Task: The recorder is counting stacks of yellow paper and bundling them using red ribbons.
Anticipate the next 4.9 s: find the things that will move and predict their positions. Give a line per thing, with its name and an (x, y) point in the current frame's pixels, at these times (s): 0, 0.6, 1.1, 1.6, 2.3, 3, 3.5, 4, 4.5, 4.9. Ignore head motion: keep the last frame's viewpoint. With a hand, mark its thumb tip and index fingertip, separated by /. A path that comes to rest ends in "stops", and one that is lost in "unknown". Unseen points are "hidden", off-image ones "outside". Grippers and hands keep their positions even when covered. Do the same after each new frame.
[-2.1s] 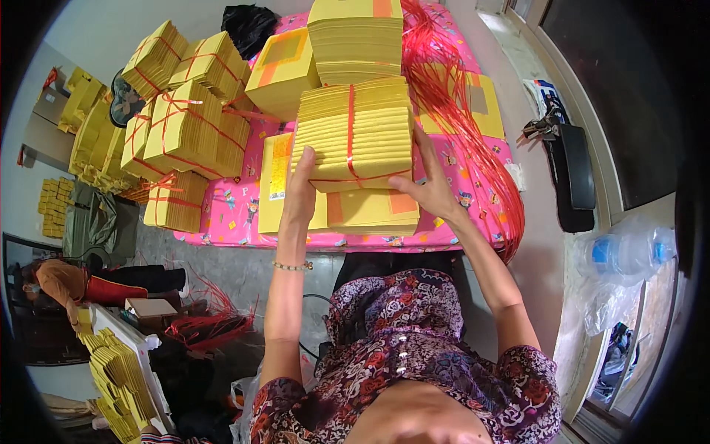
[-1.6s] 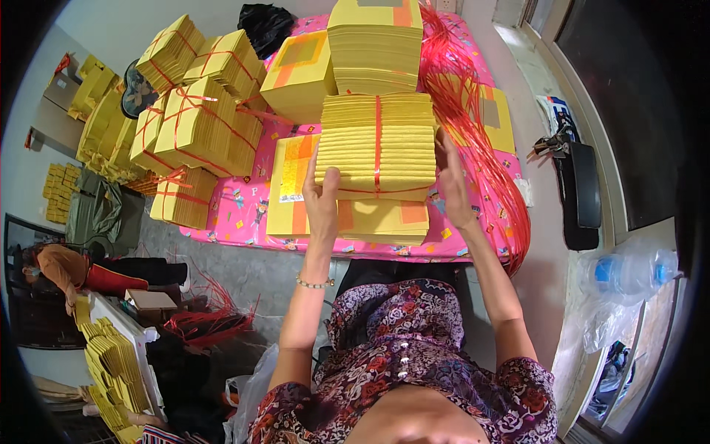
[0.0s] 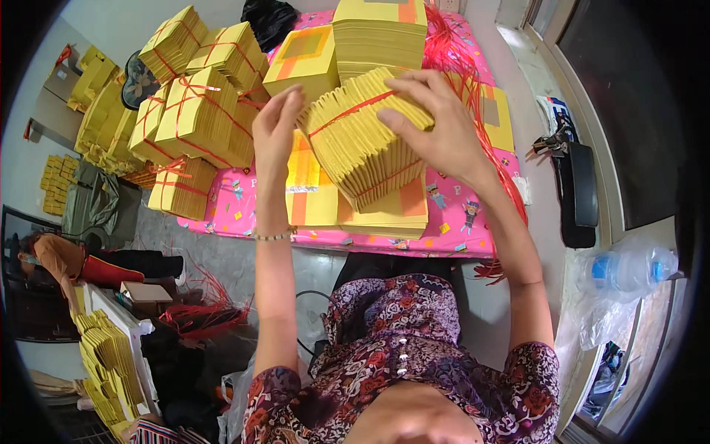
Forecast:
yellow paper bundle tied with red ribbon: (364, 135) (367, 141) (367, 143) (365, 142) (366, 144) (362, 135) (340, 120) (224, 122) (131, 100) (119, 102)
left hand: (288, 93)/(298, 88) (345, 86)/(340, 91) (340, 86)/(337, 91) (338, 86)/(334, 92) (336, 84)/(337, 90) (321, 164)/(312, 136) (284, 153)/(273, 126) (190, 194)/(199, 155) (98, 145)/(111, 127) (93, 135)/(104, 123)
right hand: (385, 124)/(398, 85) (376, 119)/(369, 88) (372, 110)/(360, 89) (372, 111)/(361, 89) (373, 113)/(364, 90) (421, 165)/(422, 136) (402, 132)/(394, 112) (299, 116)/(293, 109) (182, 86)/(180, 89) (215, 93)/(217, 83)

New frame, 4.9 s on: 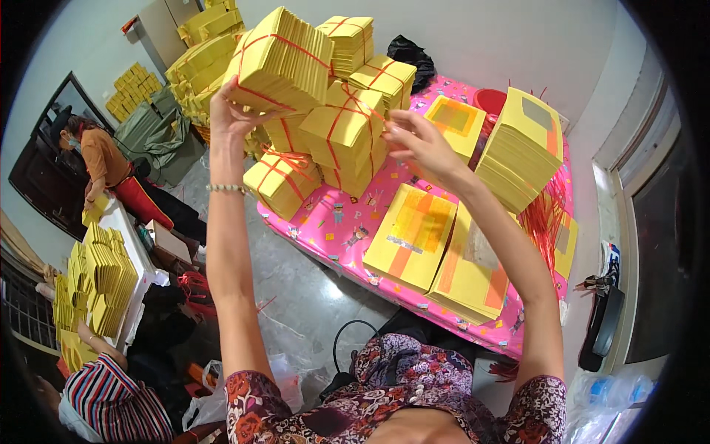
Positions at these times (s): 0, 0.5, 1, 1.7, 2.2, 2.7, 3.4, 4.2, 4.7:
yellow paper bundle tied with red ribbon: (280, 64) (300, 67) (304, 72) hidden hidden hidden hidden (335, 89) (335, 89)
sheaf of yellow gold-foil paper: (412, 234) (412, 234) (412, 234) (412, 234) (417, 235) (418, 235) (419, 235) (417, 238) (411, 199)
left hand: (237, 75)/(249, 72) (265, 52)/(260, 61) (256, 57)/(247, 67) (386, 272)/(393, 255) (384, 269)/(387, 261) (386, 262)/(385, 258) (387, 262)/(384, 258) (387, 243)/(399, 233) (384, 216)/(384, 202)
right hand: (395, 127)/(391, 115) (500, 205)/(494, 197) (498, 249)/(492, 242) (416, 279)/(423, 264) (416, 277)/(423, 265) (414, 269)/(423, 264) (414, 270)/(422, 265) (423, 247)/(425, 235) (441, 226)/(452, 194)

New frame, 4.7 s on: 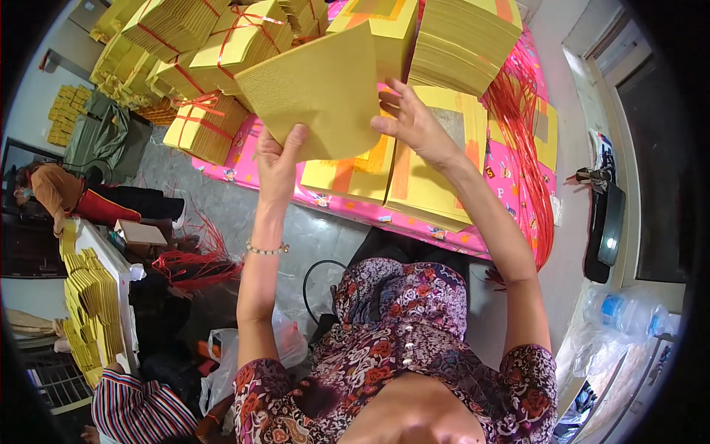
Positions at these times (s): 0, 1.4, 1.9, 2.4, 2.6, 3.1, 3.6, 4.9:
sheaf of yellow gold-foil paper: (316, 94) (436, 125) (439, 123) (444, 124) (449, 126) (444, 141) (404, 139) (282, 143)
left hand: (298, 125)/(296, 110) (412, 104)/(415, 90) (418, 114)/(419, 91) (428, 122)/(424, 100) (425, 125)/(422, 102) (417, 128)/(416, 111) (381, 119)/(383, 98) (261, 144)/(265, 134)
right hand: (374, 120)/(387, 83) (449, 121)/(439, 111) (445, 127)/(450, 103) (446, 139)/(457, 106) (454, 139)/(457, 110) (475, 113)/(462, 109) (435, 128)/(426, 136) (410, 83)/(409, 77)

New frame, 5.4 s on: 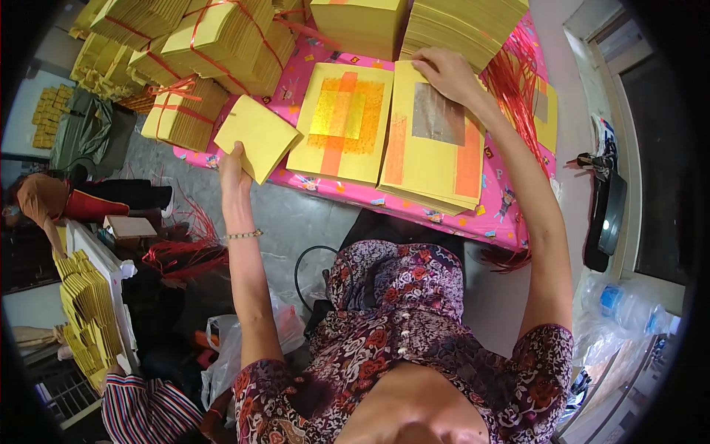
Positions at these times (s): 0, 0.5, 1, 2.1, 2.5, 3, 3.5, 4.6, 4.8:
sheaf of yellow gold-foil paper: (342, 120) (342, 120) (342, 120) (343, 113) (344, 113) (343, 112) (344, 113) (316, 87) (334, 89)
left hand: (237, 139)/(240, 134) (235, 139)/(238, 134) (241, 138)/(235, 135) (313, 169)/(315, 156) (313, 169)/(315, 156) (314, 169)/(316, 155) (314, 170)/(316, 157) (300, 117)/(310, 103) (322, 121)/(330, 106)
right hand: (416, 64)/(417, 58) (429, 61)/(428, 53) (356, 185)/(361, 161) (353, 161)/(363, 153) (353, 161)/(364, 153) (351, 161)/(364, 153) (351, 161)/(360, 154) (362, 111)/(375, 60) (353, 144)/(352, 76)

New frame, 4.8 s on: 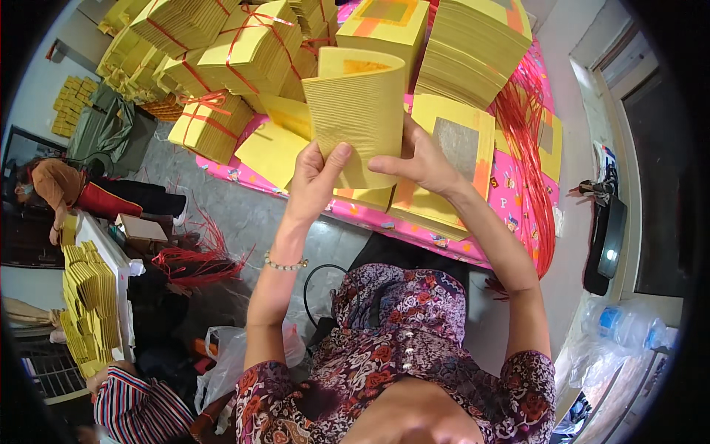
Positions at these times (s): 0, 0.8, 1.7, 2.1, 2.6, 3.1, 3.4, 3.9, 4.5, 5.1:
sheaf of yellow gold-foil paper: (357, 117) (396, 139) (415, 151) (420, 153) (412, 150) (406, 147) (406, 147) (405, 151) (379, 167) (340, 168)
left hand: (346, 144)/(354, 131) (381, 141)/(373, 113) (406, 153)/(391, 117) (407, 158)/(393, 120) (400, 147)/(389, 112) (394, 136)/(393, 114) (395, 134)/(393, 116) (393, 143)/(387, 117) (366, 159)/(361, 131) (322, 167)/(315, 144)
right hand: (372, 166)/(374, 105) (411, 141)/(411, 124) (425, 149)/(433, 121) (430, 155)/(440, 127) (426, 145)/(430, 121) (423, 128)/(415, 122) (421, 128)/(413, 124) (430, 123)/(421, 118) (410, 159)/(409, 163) (382, 195)/(397, 200)

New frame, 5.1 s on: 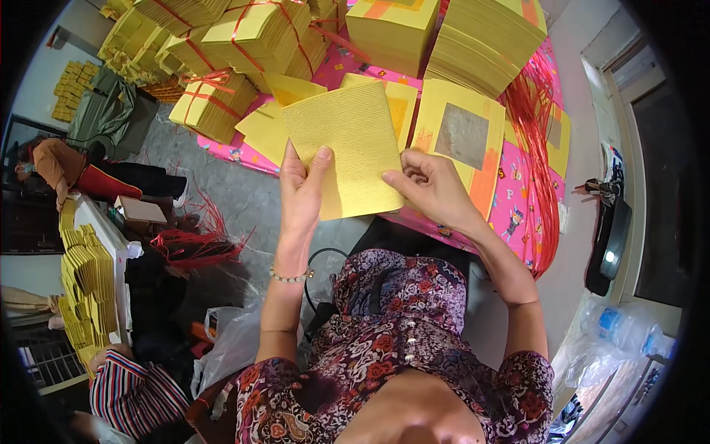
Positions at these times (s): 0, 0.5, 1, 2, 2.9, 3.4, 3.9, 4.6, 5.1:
sheaf of yellow gold-foil paper: (266, 122) (266, 122) (270, 133) (299, 161) stops
sheaf of yellow gold-foil paper: (345, 150) (289, 189) (246, 181) (282, 132) stops
left hand: (328, 148)/(320, 124) (270, 195)/(265, 177) (228, 190)/(228, 175) (269, 135)/(263, 130) (272, 132)/(261, 134) (272, 131)/(260, 135) (275, 131)/(262, 136) (298, 131)/(290, 110) (310, 129)/(290, 108)
right hand: (388, 179)/(403, 185) (351, 132)/(356, 121) (305, 135)/(305, 132) (328, 124)/(326, 122) (358, 116)/(355, 115) (365, 135)/(360, 131) (315, 131)/(314, 125) (316, 136)/(315, 129) (374, 155)/(377, 147)

